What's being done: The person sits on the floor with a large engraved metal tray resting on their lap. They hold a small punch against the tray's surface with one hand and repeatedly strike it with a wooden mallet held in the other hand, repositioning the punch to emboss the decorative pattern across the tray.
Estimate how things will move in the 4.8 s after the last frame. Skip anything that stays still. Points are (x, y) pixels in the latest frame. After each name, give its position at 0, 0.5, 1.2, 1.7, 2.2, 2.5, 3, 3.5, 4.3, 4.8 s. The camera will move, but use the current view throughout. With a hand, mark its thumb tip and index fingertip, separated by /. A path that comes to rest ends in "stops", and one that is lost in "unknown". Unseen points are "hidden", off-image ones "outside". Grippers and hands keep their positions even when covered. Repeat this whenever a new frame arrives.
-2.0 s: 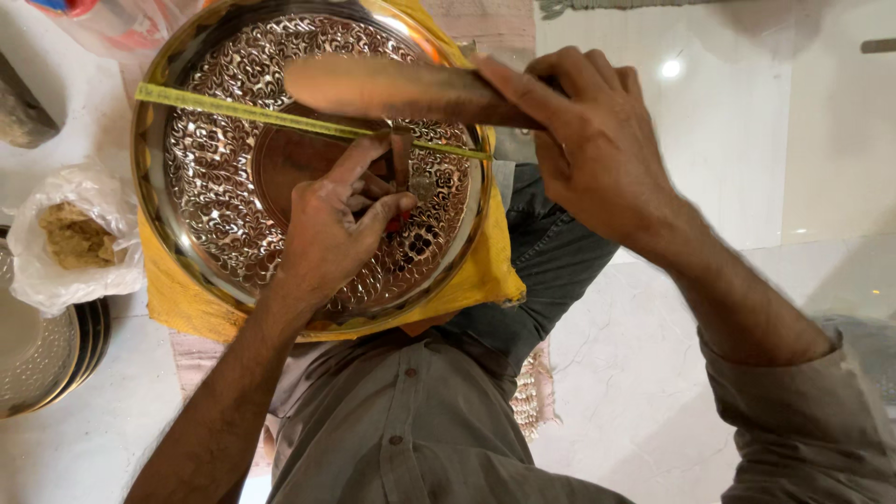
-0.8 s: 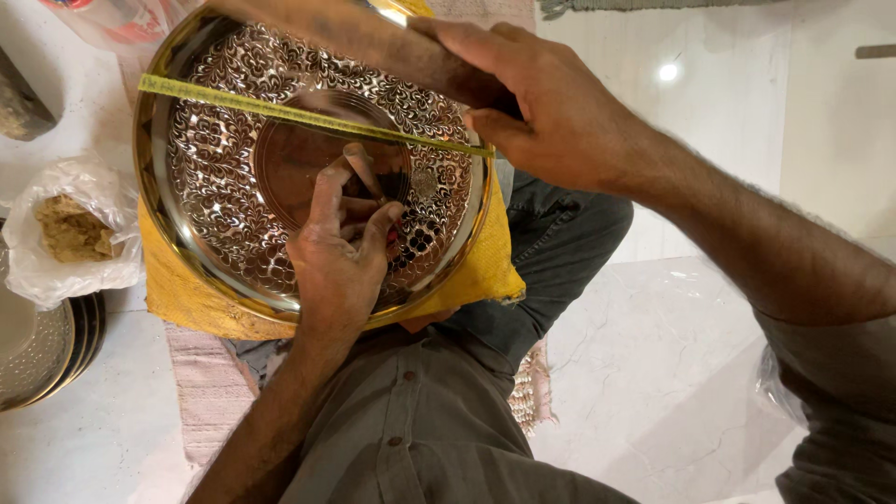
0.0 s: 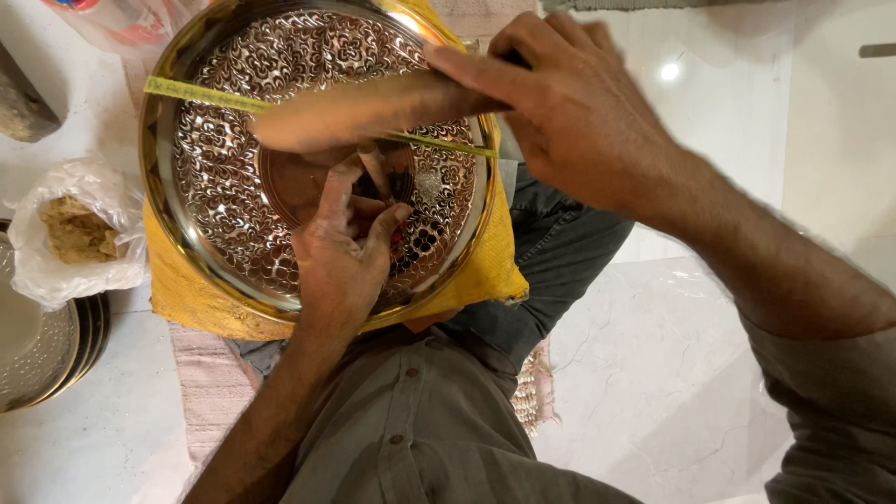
wooden mallet: (389, 104) (396, 44) (446, 61) (447, 90) (541, 143) (548, 155) (552, 184) (520, 177) stops
small metal punch: (378, 176) (382, 175) (387, 174) (379, 172) (438, 203) (442, 197) (450, 200) (453, 203) (457, 208) (460, 208)
left hand: (397, 210)/(377, 165) (399, 208)/(381, 157) (393, 210)/(382, 154) (397, 193)/(378, 146) (420, 234)/(451, 181) (423, 234)/(452, 177) (432, 229)/(460, 183) (436, 237)/(472, 193) (430, 236)/(466, 196) (436, 236)/(480, 198)
right hand: (505, 101)/(437, 43) (490, 113)/(454, 38) (516, 128)/(469, 62) (543, 156)/(517, 82) (557, 226)/(570, 155) (556, 241)/(569, 171) (565, 244)/(571, 181) (559, 242)/(577, 178) (554, 241)/(573, 182) (556, 249)/(582, 194)

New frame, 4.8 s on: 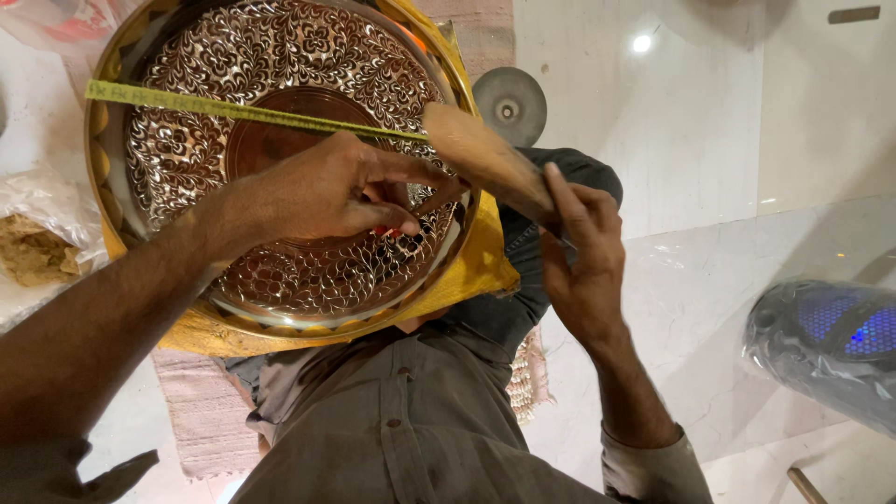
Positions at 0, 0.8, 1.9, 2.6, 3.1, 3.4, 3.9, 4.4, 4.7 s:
wooden mallet: (498, 168) (531, 180) (533, 192) (583, 192) (584, 206) (552, 188) (605, 168) (539, 194) (586, 195)
small metal punch: (440, 199) (443, 193) (449, 201) (453, 198) (454, 197) (455, 195) stops
left hand: (418, 229)/(460, 187) (420, 231)/(463, 176) (428, 232)/(468, 185) (429, 232)/(483, 184) (431, 229)/(476, 180) (440, 229)/(487, 182) (441, 220)/(482, 165) (441, 222)/(485, 177) (429, 224)/(488, 181)
right hand: (540, 233)/(563, 177) (542, 251)/(557, 190) (567, 244)/(588, 188) (567, 244)/(595, 189) (571, 249)/(589, 198) (562, 254)/(585, 196) (566, 248)/(591, 197) (568, 248)/(587, 194) (570, 245)/(597, 191)

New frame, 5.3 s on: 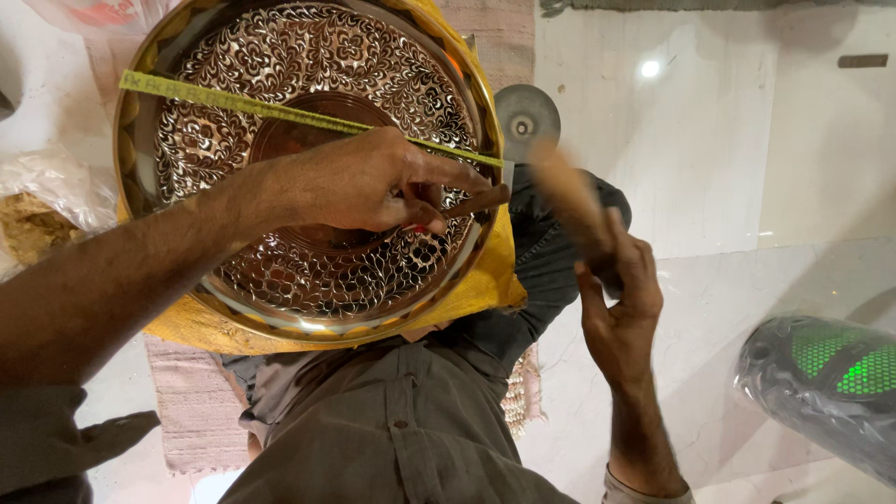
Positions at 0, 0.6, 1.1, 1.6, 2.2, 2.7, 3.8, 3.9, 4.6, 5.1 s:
wooden mallet: (578, 213) (562, 210) (565, 240) (587, 273) (604, 294) (610, 306) (570, 293) (638, 318) (557, 271) (579, 273)
small metal punch: (476, 204) (476, 203) (483, 232) (491, 246) (492, 251) (493, 254) (493, 255) (493, 256) (491, 213) (485, 241)
left hand: (454, 234)/(516, 194) (460, 223)/(519, 179) (444, 232)/(496, 227) (445, 250)/(499, 239) (444, 255)/(501, 245) (445, 256)/(504, 248) (452, 261)/(505, 255) (450, 261)/(502, 255) (457, 234)/(514, 205) (446, 238)/(508, 238)
right hand: (580, 268)/(608, 218) (585, 277)/(603, 229) (556, 297)/(582, 256) (552, 320)/(593, 279) (561, 330)/(606, 295) (566, 332)/(601, 298) (579, 341)/(614, 311) (577, 340)/(613, 313) (552, 327)/(580, 281) (549, 325)/(585, 284)

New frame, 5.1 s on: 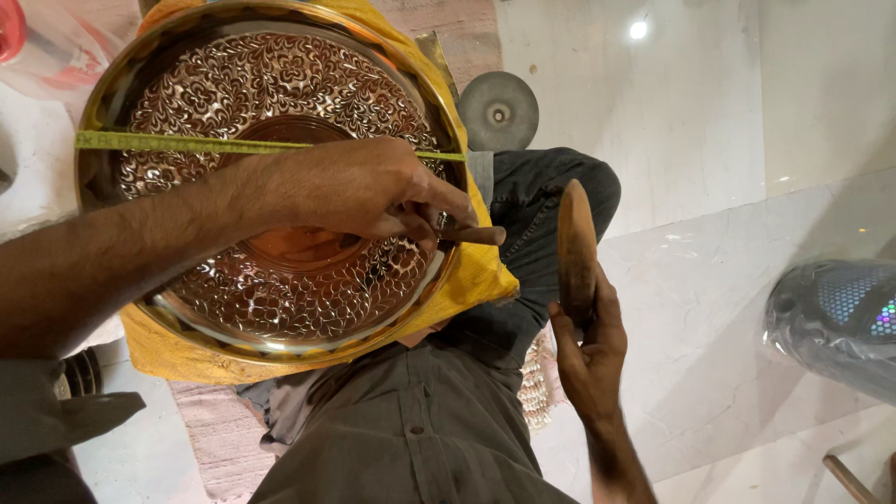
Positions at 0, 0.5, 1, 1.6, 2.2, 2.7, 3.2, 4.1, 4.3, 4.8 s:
wooden mallet: (577, 252) (610, 265) (561, 260) (611, 275) (625, 285) (568, 264) (590, 281) (614, 295) (609, 295) (619, 307)
small metal punch: (472, 235) (479, 235) (479, 237) (480, 239) (482, 241) (475, 236) (477, 244) (482, 251) stops
right hand: (554, 307)/(583, 262) (569, 306)/(600, 264) (571, 308)/(603, 270) (574, 311)/(600, 272) (583, 313)/(604, 283) (561, 317)/(591, 270) (562, 325)/(598, 284) (574, 323)/(614, 290) (578, 323)/(617, 291) (577, 329)/(605, 299)

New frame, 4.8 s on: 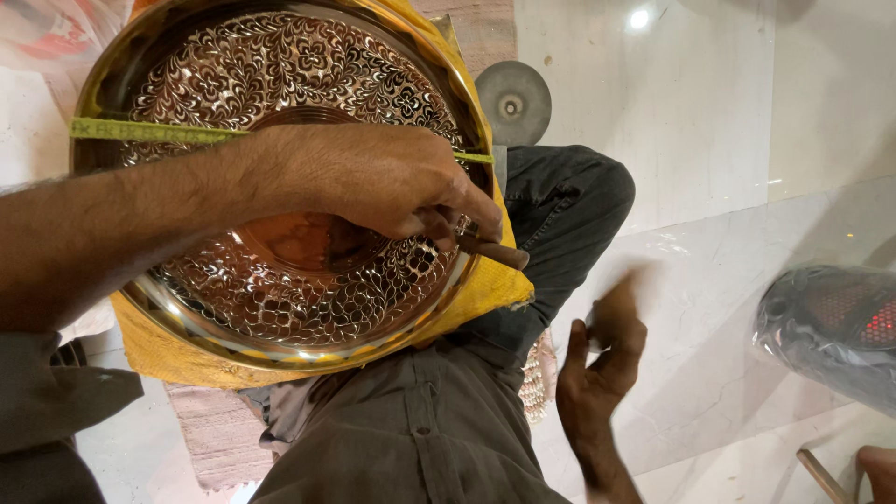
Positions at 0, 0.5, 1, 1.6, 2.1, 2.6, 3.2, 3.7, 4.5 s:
wooden mallet: (619, 305) (565, 289) (583, 234) (533, 154) (530, 161) (484, 95) (465, 92) (458, 129) (502, 87)
small metal punch: (493, 251) (495, 251) (408, 182) (354, 194) (386, 195) (378, 194) (379, 192) (381, 195) (386, 200)
left hand: (439, 239)/(502, 239) (443, 240)/(501, 242) (408, 223)/(421, 178) (387, 228)/(362, 187) (403, 240)/(387, 177) (399, 234)/(378, 177) (402, 233)/(379, 182) (401, 236)/(381, 190) (400, 241)/(387, 181)
right hand: (575, 325)/(607, 297) (574, 326)/(610, 301) (569, 298)/(596, 244) (575, 225)/(583, 153) (578, 227)/(574, 157) (576, 166)/(541, 84) (548, 153)/(498, 86) (560, 136)/(517, 72) (565, 149)/(522, 88)

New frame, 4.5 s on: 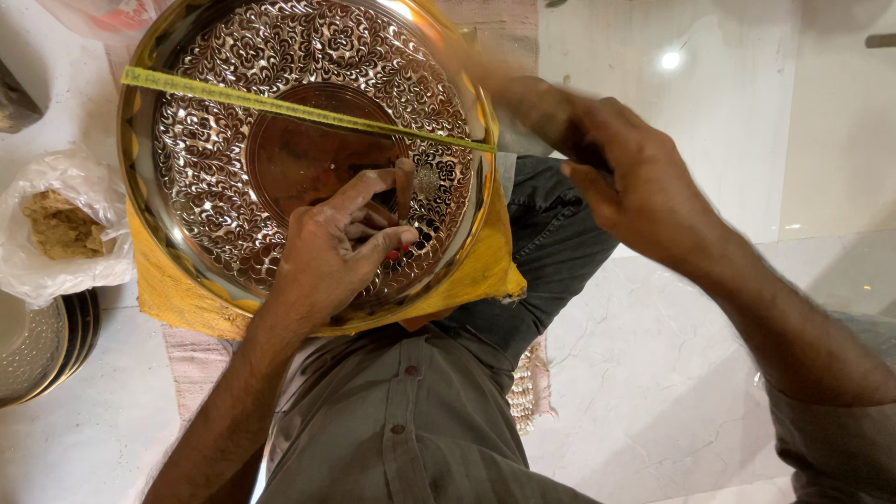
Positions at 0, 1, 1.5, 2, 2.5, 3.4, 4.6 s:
wooden mallet: (525, 101) (510, 131) (561, 72) (535, 114) (503, 145) (530, 119) (539, 155)
small metal punch: (405, 193) (398, 182) (410, 186) (413, 187) (415, 191) (420, 191) (443, 193)
left hand: (412, 233)/(408, 176) (411, 224)/(404, 159) (415, 228)/(414, 163) (413, 232)/(406, 172) (420, 228)/(417, 167) (414, 235)/(412, 169) (425, 234)/(451, 167)
right hand: (578, 165)/(543, 103) (589, 178)/(564, 116) (570, 170)/(570, 108) (574, 172)/(552, 108) (579, 174)/(571, 122) (573, 176)/(574, 110) (572, 226)/(577, 160)

